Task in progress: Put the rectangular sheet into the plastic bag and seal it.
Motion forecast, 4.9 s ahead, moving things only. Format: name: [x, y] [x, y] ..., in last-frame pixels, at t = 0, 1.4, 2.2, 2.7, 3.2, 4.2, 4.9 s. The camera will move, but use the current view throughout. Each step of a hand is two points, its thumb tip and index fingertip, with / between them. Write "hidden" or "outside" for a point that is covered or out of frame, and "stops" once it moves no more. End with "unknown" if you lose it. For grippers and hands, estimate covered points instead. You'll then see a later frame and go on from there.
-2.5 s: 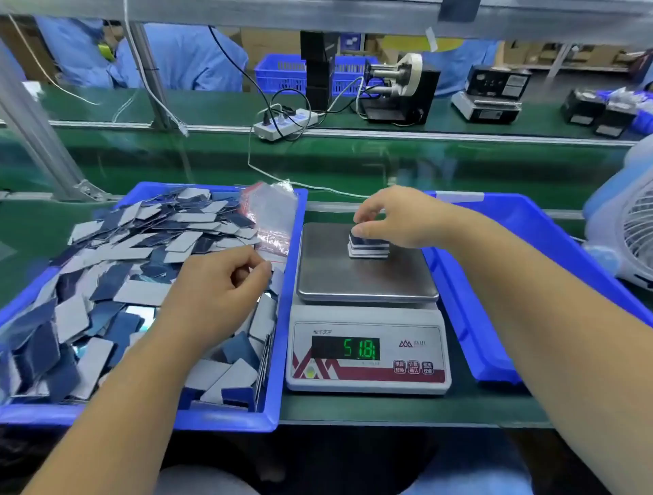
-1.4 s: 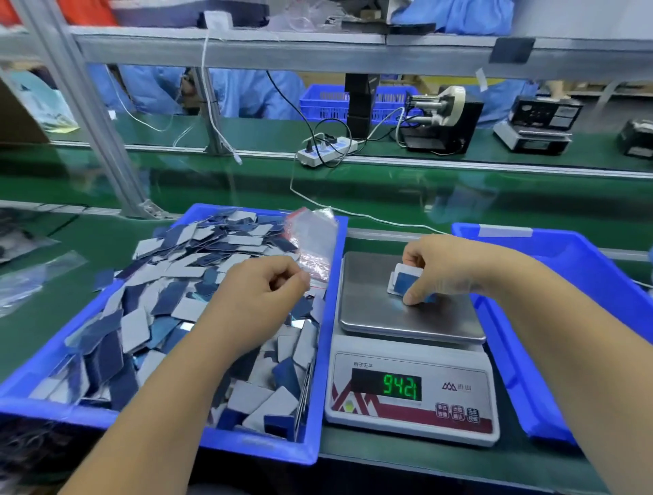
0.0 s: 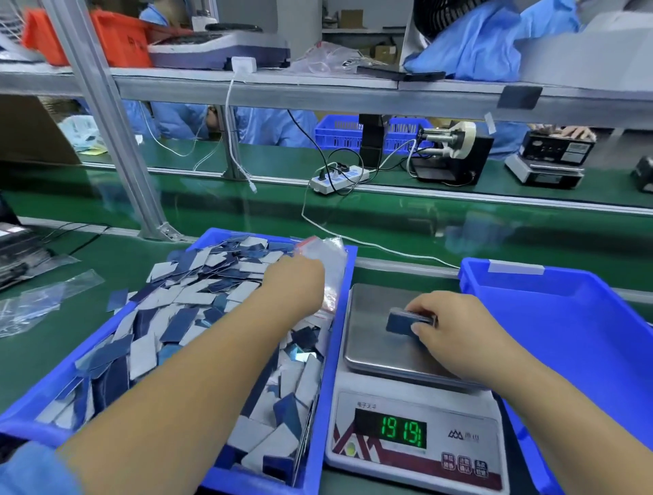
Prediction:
stack of blue rectangular sheets: [407, 322] [415, 259] [405, 273] [410, 294] [394, 297] [400, 286] [392, 297]
small clear zip plastic bag: [324, 274] [386, 267] [369, 272] [342, 278] [348, 278] [350, 277] [345, 277]
left hand: [299, 288]/[306, 289] [362, 265]/[391, 267] [380, 287]/[374, 307] [374, 292]/[377, 293] [363, 262]/[368, 285] [370, 271]/[382, 280] [384, 287]/[386, 284]
right hand: [413, 323]/[401, 322] [415, 266]/[405, 258] [407, 280]/[402, 270] [416, 303]/[410, 289] [399, 306]/[390, 286] [406, 295]/[400, 275] [391, 307]/[387, 282]

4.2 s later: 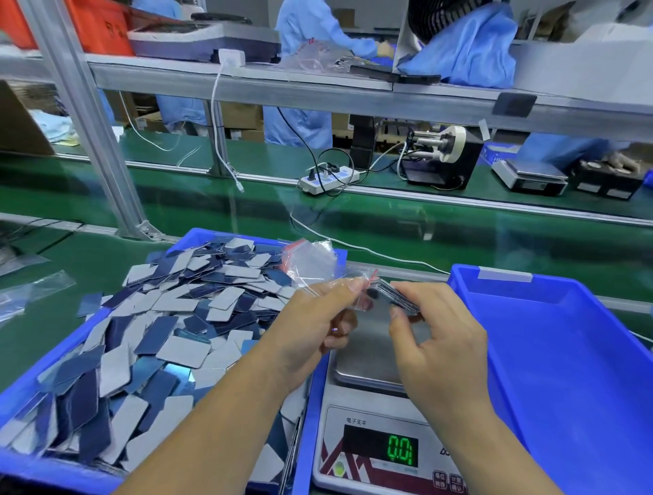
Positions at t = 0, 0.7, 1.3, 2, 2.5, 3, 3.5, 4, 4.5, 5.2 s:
stack of blue rectangular sheets: [394, 297] [385, 309] [373, 296] [377, 300] [370, 302] [342, 298] [354, 294] [397, 290] [373, 293] [384, 306]
small clear zip plastic bag: [342, 287] [336, 288] [333, 280] [360, 288] [327, 291] [305, 296] [332, 278] [356, 295] hidden hidden
left hand: [363, 282]/[375, 290] [377, 300]/[380, 296] [378, 303]/[355, 299] [382, 319]/[393, 297] [375, 290]/[398, 280] [370, 284]/[400, 284] [354, 264]/[369, 269] [392, 303]/[383, 307] [381, 299]/[382, 300] [397, 315]/[394, 286]
right hand: [399, 307]/[394, 286] [384, 319]/[381, 294] [388, 304]/[393, 289] [386, 316]/[394, 293] [393, 315]/[392, 303] [365, 316]/[361, 309] [350, 311]/[365, 301] [393, 309]/[413, 303] [391, 303]/[395, 292] [398, 320]/[379, 304]

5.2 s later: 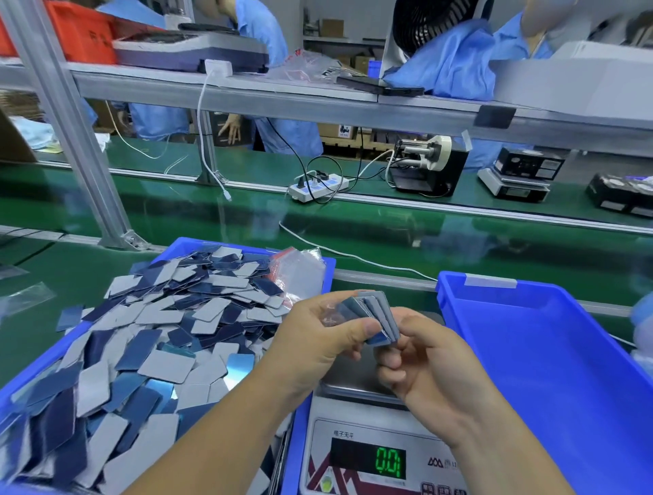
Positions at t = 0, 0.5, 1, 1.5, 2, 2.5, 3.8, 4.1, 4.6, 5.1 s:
stack of blue rectangular sheets: [369, 316] [358, 317] [378, 329] [385, 335] [386, 333] [369, 335] [414, 308] [405, 307] [400, 305] [400, 308]
small clear zip plastic bag: hidden hidden hidden hidden hidden [336, 308] [354, 303] [354, 301] [352, 301] [356, 297]
left hand: [382, 326]/[380, 296] [374, 318]/[371, 316] [380, 325]/[382, 303] [362, 297]/[382, 292] [376, 299]/[393, 285] [323, 263]/[367, 274] [360, 296]/[368, 299] [363, 295]/[370, 296] [361, 295]/[365, 298] [376, 308]/[372, 295]
right hand: [384, 331]/[365, 315] [370, 330]/[377, 311] [384, 344]/[378, 335] [383, 340]/[379, 331] [381, 337]/[372, 321] [365, 343]/[356, 329] [405, 308]/[408, 299] [398, 309]/[401, 292] [393, 316]/[403, 295] [389, 315]/[407, 301]

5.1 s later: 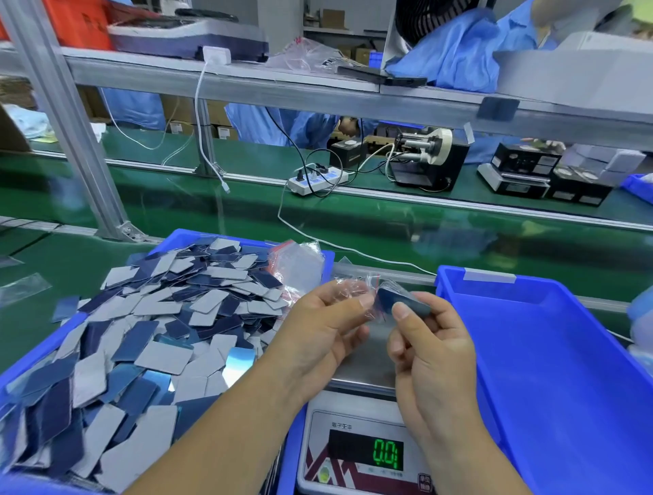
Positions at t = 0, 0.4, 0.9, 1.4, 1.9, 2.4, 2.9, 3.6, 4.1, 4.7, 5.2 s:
stack of blue rectangular sheets: [400, 301] [394, 313] [398, 309] [407, 308] [394, 323] [380, 305] [380, 311] [355, 293] [356, 295] [371, 316] [382, 328]
small clear zip plastic bag: [356, 289] [360, 291] [351, 297] [356, 284] [361, 280] [352, 275] [352, 278] [355, 288] [359, 294] [381, 310] [381, 321]
left hand: [376, 300]/[372, 287] [378, 297]/[373, 289] [378, 286]/[367, 308] [388, 307]/[387, 305] [396, 313]/[391, 303] [390, 307]/[378, 306] [395, 309]/[388, 304] [386, 295]/[394, 300] [406, 310]/[391, 332] [376, 299]/[373, 291] [378, 306]/[381, 301]
right hand: [389, 307]/[407, 294] [380, 317]/[385, 301] [391, 317]/[396, 299] [398, 319]/[403, 306] [388, 333]/[385, 321] [397, 333]/[396, 310] [392, 326]/[394, 307] [389, 315]/[385, 308] [386, 308]/[389, 312] [391, 281]/[399, 290] [396, 306]/[399, 291]

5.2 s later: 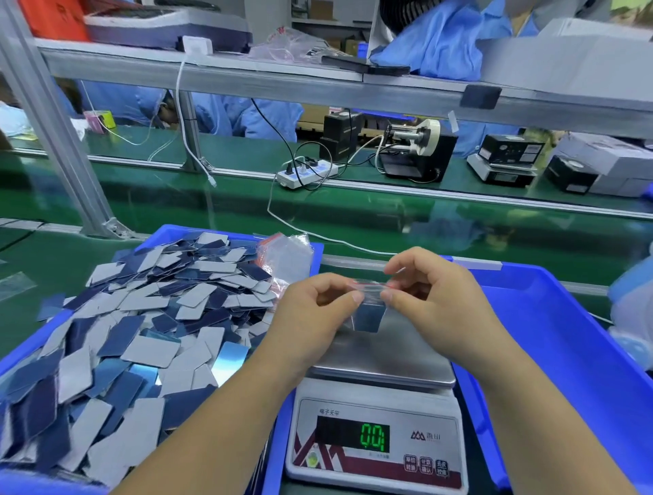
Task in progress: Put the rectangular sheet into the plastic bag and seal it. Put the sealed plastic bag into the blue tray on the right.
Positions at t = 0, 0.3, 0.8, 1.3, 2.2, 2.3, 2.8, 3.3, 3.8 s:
stack of blue rectangular sheets: [367, 315] [371, 319] [377, 331] [363, 331] [366, 323] [364, 317] [367, 320] [367, 320] [362, 315]
small clear zip plastic bag: [366, 308] [369, 311] [373, 322] [361, 324] [365, 323] [364, 322] [369, 326] [369, 326] [359, 319]
left hand: [363, 293]/[366, 289] [365, 294]/[367, 288] [366, 298]/[365, 298] [369, 302]/[372, 303] [347, 280]/[356, 274] [333, 280]/[343, 276] [307, 283]/[317, 289] stops
right hand: [381, 293]/[383, 278] [391, 296]/[403, 280] [385, 302]/[397, 293] [375, 305]/[383, 295] [377, 315]/[375, 315] [372, 337]/[373, 337] [409, 308]/[407, 321] [404, 316]/[401, 326] [355, 314]/[382, 322]

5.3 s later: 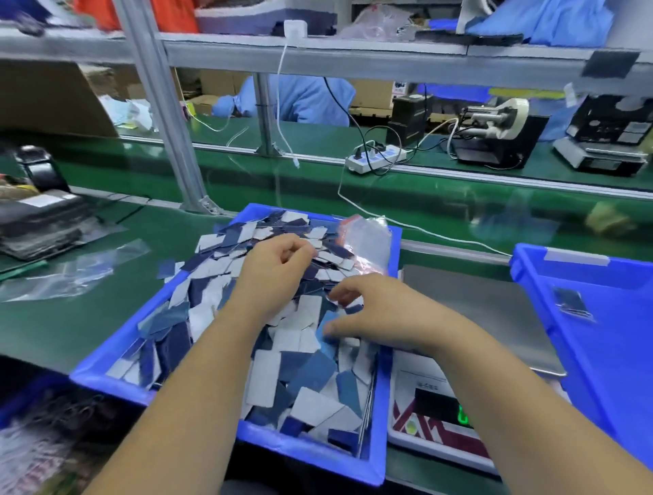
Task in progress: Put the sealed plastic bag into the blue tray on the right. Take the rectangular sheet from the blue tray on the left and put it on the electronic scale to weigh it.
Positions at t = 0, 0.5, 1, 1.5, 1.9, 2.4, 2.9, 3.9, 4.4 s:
bunch of blue and white rectangular sheets: [332, 325] [329, 310] [354, 273] [457, 269] [478, 308] [481, 312] [481, 312] [488, 310] [481, 316]
left hand: [309, 246]/[316, 258] [309, 246]/[318, 257] [307, 241]/[314, 253] [314, 242]/[321, 256] [441, 275]/[444, 289] [423, 279]/[430, 291] [388, 275]/[393, 284] [474, 309]/[468, 299] [469, 319]/[488, 302]
right hand: [320, 327]/[327, 296] [303, 319]/[329, 306] [355, 269]/[381, 274] [458, 262]/[484, 273] [480, 300]/[496, 309] [538, 271]/[532, 282] [524, 275]/[522, 286] [491, 311]/[498, 293] [484, 329]/[498, 308]

